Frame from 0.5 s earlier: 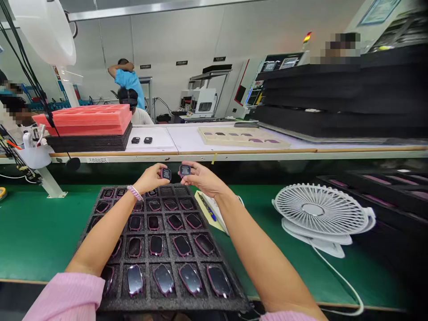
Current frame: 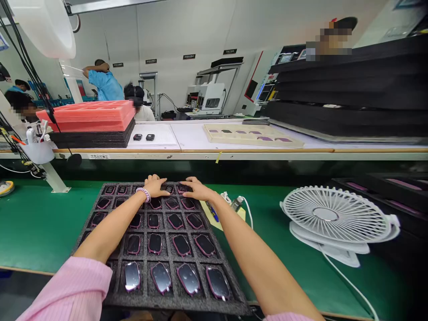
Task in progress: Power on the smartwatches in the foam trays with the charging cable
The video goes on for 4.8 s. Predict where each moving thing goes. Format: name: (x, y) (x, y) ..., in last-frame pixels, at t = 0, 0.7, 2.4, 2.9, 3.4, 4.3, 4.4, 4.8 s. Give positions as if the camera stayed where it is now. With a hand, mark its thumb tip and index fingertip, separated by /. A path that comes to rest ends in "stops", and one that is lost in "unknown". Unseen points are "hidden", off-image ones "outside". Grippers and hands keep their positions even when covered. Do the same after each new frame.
purple smartwatch: (169, 189) (131, 187) stops
purple smartwatch: (183, 189) (151, 187) stops
purple smartwatch: (103, 203) (103, 204) hidden (123, 150) stops
purple smartwatch: (120, 203) (122, 202) (140, 145) (144, 152) (142, 152) stops
left hand: (167, 192)/(165, 178) (109, 207)/(104, 202) unknown
right hand: (183, 192)/(178, 181) (119, 207)/(120, 203) (147, 153)/(138, 138) (145, 154)/(141, 141) (143, 155)/(139, 142) stops

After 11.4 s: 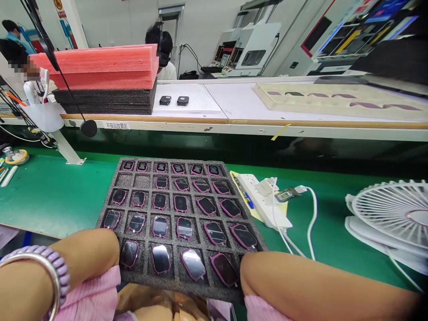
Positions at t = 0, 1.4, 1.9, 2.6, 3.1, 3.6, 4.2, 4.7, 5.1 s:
purple smartwatch: hidden hidden hidden (174, 108) (186, 109) (187, 112) (181, 109) (165, 101) (160, 99)
purple smartwatch: hidden hidden hidden (235, 102) (232, 105) (229, 109) (224, 106) (238, 97) (240, 94)

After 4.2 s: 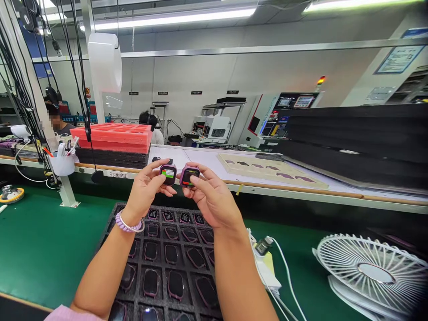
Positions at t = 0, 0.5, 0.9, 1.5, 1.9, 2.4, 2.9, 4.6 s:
purple smartwatch: (168, 174) (159, 168) (156, 166) (155, 165) (155, 166) (156, 166) (156, 167) (146, 167)
purple smartwatch: (190, 177) (198, 171) (200, 170) (198, 170) (197, 170) (197, 171) (197, 171) (216, 174)
left hand: (170, 176)/(169, 160) (159, 175)/(159, 154) (159, 175)/(156, 152) (160, 174)/(156, 151) (163, 174)/(156, 151) (164, 174)/(157, 151) (164, 172)/(158, 157) (153, 168)/(147, 155)
right hand: (188, 176)/(187, 165) (206, 168)/(198, 159) (205, 167)/(201, 158) (201, 172)/(199, 159) (193, 177)/(197, 160) (196, 175)/(197, 160) (194, 177)/(196, 161) (226, 173)/(224, 165)

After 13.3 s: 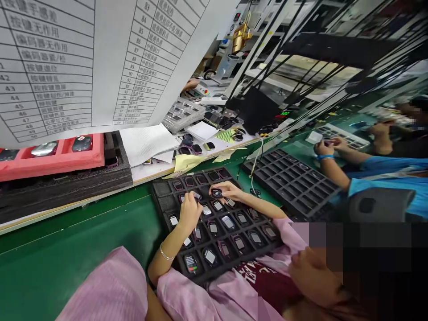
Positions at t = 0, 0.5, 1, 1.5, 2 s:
left hand: (196, 203)/(196, 194) (198, 205)/(198, 194) (198, 206)/(198, 195) (200, 207)/(198, 194) (204, 209)/(196, 194)

